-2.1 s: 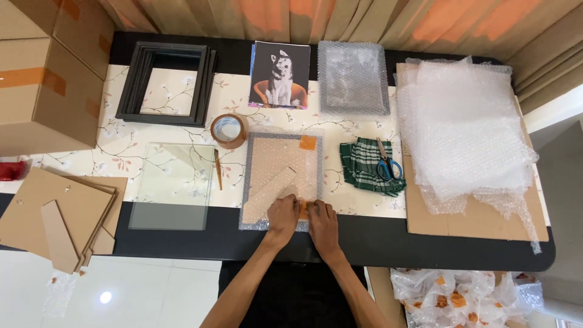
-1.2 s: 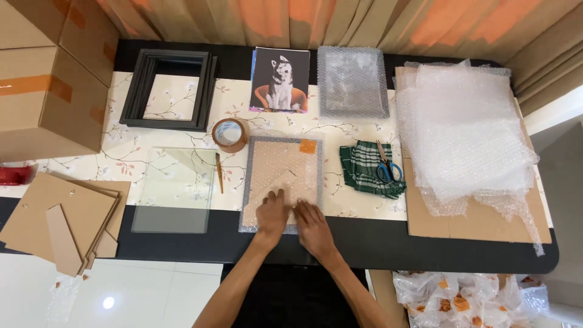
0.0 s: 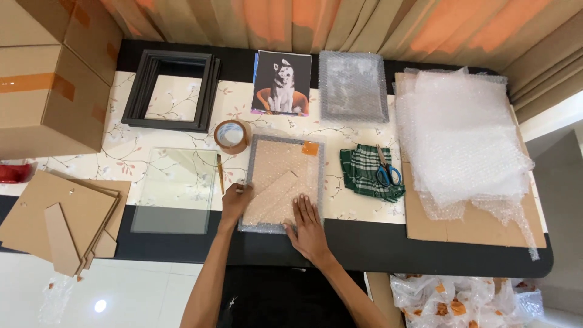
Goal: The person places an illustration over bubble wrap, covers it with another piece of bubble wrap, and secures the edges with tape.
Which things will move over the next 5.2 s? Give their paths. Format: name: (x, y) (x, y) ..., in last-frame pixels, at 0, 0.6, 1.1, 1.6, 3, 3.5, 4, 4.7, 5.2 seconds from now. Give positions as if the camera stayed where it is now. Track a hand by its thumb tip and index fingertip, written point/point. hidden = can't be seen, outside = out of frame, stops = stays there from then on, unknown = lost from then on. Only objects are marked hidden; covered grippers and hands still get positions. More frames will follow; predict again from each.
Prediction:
bubble-wrapped framed colorful illustration: (283, 184) (291, 174) (338, 179) (313, 187) (290, 187) stops
left hand: (251, 187)/(246, 189) (293, 182)/(282, 181) (327, 204)/(329, 200) (280, 190)/(272, 185) (265, 184)/(255, 179) stops
right hand: (284, 224)/(293, 199) (305, 171)/(301, 174) (363, 174)/(372, 168) (341, 178)/(352, 180) (316, 145)/(314, 135) (317, 137)/(314, 135) (315, 133)/(325, 150) (334, 137)/(345, 147) (336, 148)/(334, 147)

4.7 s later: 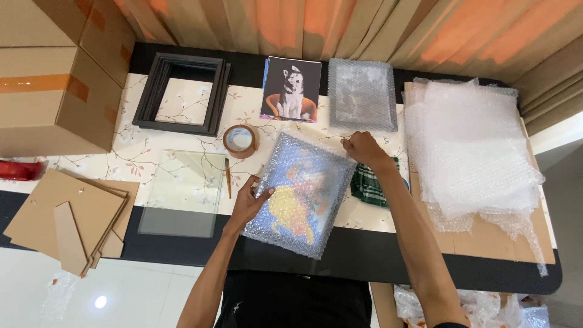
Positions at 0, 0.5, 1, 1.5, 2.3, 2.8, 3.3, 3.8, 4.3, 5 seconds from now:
bubble-wrapped framed colorful illustration: (299, 193) (299, 194) (295, 192) (293, 195) (293, 189) (333, 143) (362, 95) (364, 93) (364, 90) (366, 95)
green plaid cloth: (370, 184) (370, 184) (370, 184) (370, 184) (370, 184) (370, 184) (370, 184) (370, 184) (370, 184) (385, 189)
left hand: (273, 189)/(263, 183) (272, 190)/(262, 184) (270, 188)/(259, 184) (271, 190)/(260, 188) (263, 188)/(257, 189) (297, 173)/(292, 165) (334, 127)/(321, 112) (340, 125)/(328, 111) (341, 124)/(329, 108) (333, 172)/(336, 157)
right hand: (344, 145)/(354, 156) (345, 156)/(343, 155) (341, 148)/(341, 139) (312, 157)/(314, 141) (333, 206)/(326, 213) (376, 166)/(371, 181) (399, 116)/(391, 126) (401, 111)/(396, 120) (399, 111)/(399, 117) (348, 177)/(353, 164)

